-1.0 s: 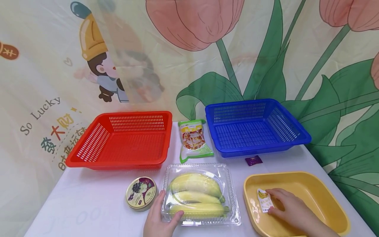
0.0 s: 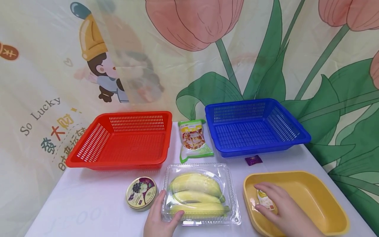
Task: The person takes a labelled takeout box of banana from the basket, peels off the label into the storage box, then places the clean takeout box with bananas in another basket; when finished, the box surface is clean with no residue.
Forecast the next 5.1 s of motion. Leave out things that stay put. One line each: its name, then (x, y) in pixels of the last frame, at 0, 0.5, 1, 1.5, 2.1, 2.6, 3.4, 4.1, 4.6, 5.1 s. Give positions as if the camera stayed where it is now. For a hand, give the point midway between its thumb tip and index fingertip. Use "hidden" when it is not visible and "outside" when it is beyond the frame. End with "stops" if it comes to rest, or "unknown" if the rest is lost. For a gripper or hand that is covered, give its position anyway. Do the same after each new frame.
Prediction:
clear plastic box of bananas: (200, 194) (200, 194) (197, 194) (198, 193) (199, 194) (197, 188) (172, 148) (140, 130) (130, 128) (129, 133)
left hand: (173, 201) (173, 201) (173, 201) (174, 201) (173, 202) (171, 199) (143, 157) (110, 136) (100, 131) (100, 136)
right hand: (253, 196) (228, 203) (217, 203) (216, 205) (219, 203) (220, 198) (196, 153) (159, 131) (146, 129) (141, 135)

